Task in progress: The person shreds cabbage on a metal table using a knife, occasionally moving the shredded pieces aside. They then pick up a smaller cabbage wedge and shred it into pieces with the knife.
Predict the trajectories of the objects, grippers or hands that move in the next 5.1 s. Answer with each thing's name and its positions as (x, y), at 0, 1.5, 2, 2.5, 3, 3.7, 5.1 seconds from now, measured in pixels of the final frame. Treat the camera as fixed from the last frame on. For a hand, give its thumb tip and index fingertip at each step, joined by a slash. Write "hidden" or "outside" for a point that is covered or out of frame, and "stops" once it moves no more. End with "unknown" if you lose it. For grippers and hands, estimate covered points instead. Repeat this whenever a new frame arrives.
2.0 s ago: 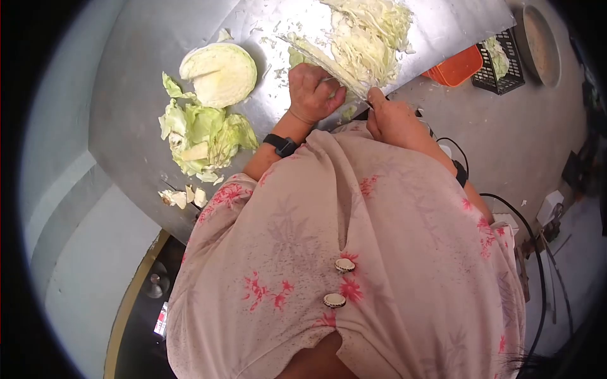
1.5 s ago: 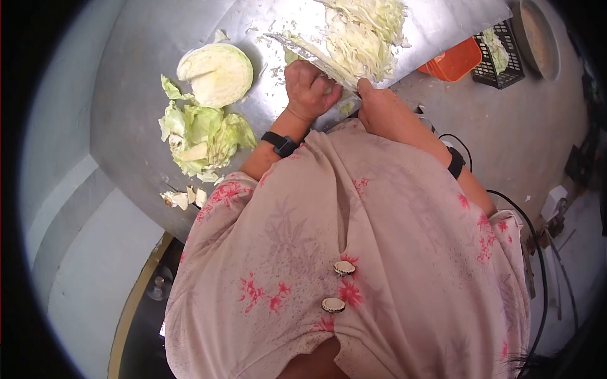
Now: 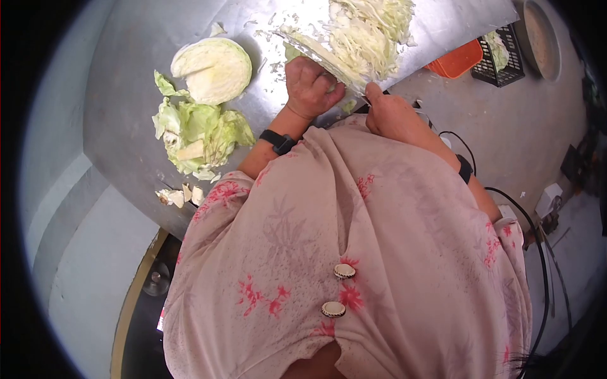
kitchen knife: (322, 63) (319, 52) (317, 49) (327, 50) (324, 62) (323, 57) (322, 52)
right hand: (373, 111)/(374, 103) (363, 101)/(366, 89) (357, 90)/(359, 82) (372, 98)/(374, 88) (371, 113)/(374, 102) (365, 104)/(367, 94) (363, 100)/(365, 91)

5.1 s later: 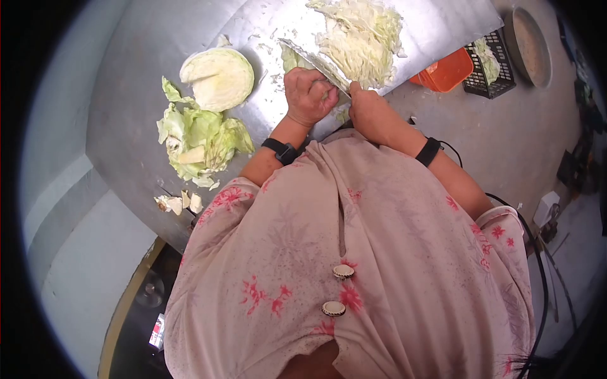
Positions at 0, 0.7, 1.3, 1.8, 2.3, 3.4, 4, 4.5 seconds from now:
kitchen knife: (318, 64) (335, 56) (354, 34) (350, 62) (353, 56) (349, 51) (333, 57) (334, 61)
small cabbage wedge: (308, 73) (314, 75) (319, 74) (316, 80) (341, 72) (344, 73) (340, 70) (339, 71)
pile of shredded cabbage: (360, 41) (360, 41) (375, 12) (376, 20) stops
left hand: (331, 86)/(329, 86) (331, 85)/(330, 85) (333, 94)/(329, 82) (328, 114)/(286, 78) (349, 92)/(311, 63) (342, 74)/(326, 56) (342, 72)/(324, 60) (343, 67)/(325, 61)
right hand: (355, 108)/(357, 99) (365, 93)/(367, 88) (393, 61)/(392, 57) (388, 78)/(384, 69) (396, 83)/(391, 72) (402, 81)/(396, 69) (391, 89)/(385, 79) (391, 92)/(388, 83)

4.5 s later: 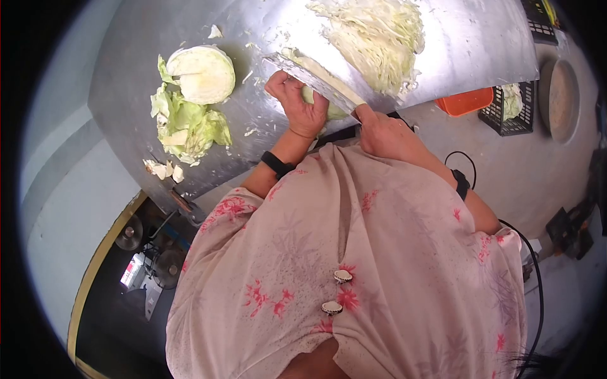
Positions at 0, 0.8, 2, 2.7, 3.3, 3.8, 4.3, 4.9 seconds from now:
kitchen knife: (314, 82) (316, 80) (323, 72) (313, 93) (308, 92) (308, 85) (310, 83) (320, 84)
left hand: (324, 88)/(307, 79) (322, 87)/(312, 83) (321, 88)/(312, 84) (331, 89)/(300, 67) (329, 89)/(299, 66) (329, 89)/(303, 71) (326, 86)/(306, 77) (325, 87)/(309, 82)
right hand: (366, 130)/(366, 119) (367, 124)/(366, 114) (365, 118)/(364, 106) (368, 142)/(371, 134) (363, 137)/(366, 130) (361, 135)/(363, 124) stops

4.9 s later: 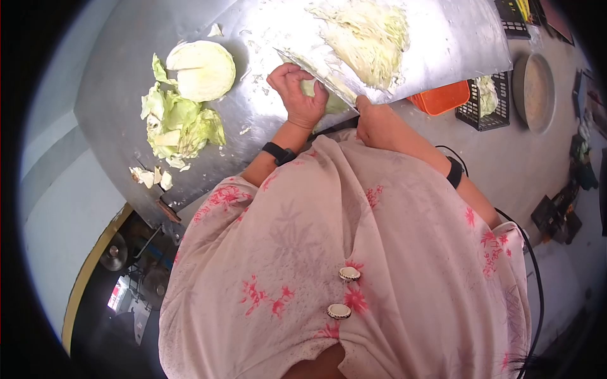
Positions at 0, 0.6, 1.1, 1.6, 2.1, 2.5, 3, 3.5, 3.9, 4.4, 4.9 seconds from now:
kitchen knife: (320, 78) (319, 78) (321, 81) (328, 85) (332, 86) (330, 81) (336, 63) (313, 82) (314, 82) (321, 84) (322, 83)
right hand: (359, 122)/(363, 113) (361, 120)/(362, 112) (366, 124)/(368, 118) (369, 125)/(372, 119) (372, 125)/(374, 120) (368, 122)/(370, 115) (364, 103)/(366, 96) (365, 126)/(366, 117) (363, 125)/(364, 114) (369, 127)/(365, 118) (366, 128)/(367, 120)

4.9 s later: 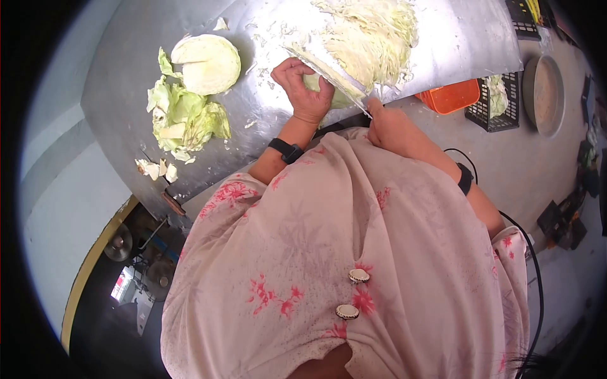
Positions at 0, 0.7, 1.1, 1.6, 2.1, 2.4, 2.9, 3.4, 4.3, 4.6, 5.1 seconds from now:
kitchen knife: (328, 78) (320, 70) (317, 66) (324, 74) (328, 75) (326, 72) (329, 74) (321, 66) (314, 77) (318, 76) (312, 79)
left hand: (327, 75)/(308, 70) (328, 74)/(310, 71) (329, 75)/(311, 72) (328, 74)/(310, 71) (329, 74)/(311, 71) (330, 75)/(312, 72) (328, 76)/(312, 72) (328, 78)/(312, 73) (329, 76)/(307, 67) (328, 75)/(306, 68) (330, 77)/(303, 59)
right hand: (372, 124)/(374, 116) (364, 118)/(367, 109) (360, 112)/(361, 102) (367, 119)/(369, 111) (373, 123)/(374, 114) (365, 114)/(367, 105) (367, 114)/(369, 105) (356, 103)/(360, 98) (362, 125)/(359, 108) (362, 121)/(357, 105) (362, 125)/(359, 114)

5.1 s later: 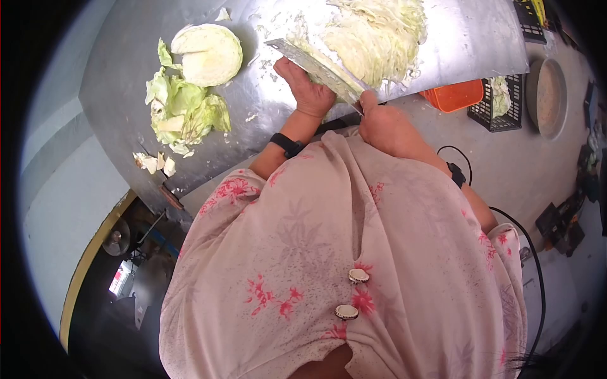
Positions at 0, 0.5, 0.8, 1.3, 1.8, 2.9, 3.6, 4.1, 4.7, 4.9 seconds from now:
kitchen knife: (317, 71) (318, 70) (319, 69) (325, 69) (318, 62) (329, 63) (323, 60) (325, 56) (319, 68) (320, 69)
left hand: (335, 70)/(307, 51) (337, 69)/(308, 47) (338, 69)/(309, 47) (331, 67)/(312, 63) (332, 68)/(313, 63) (332, 67)/(313, 64) (332, 70)/(315, 66) (331, 69)/(315, 66) (330, 68)/(310, 62) (332, 66)/(310, 61)

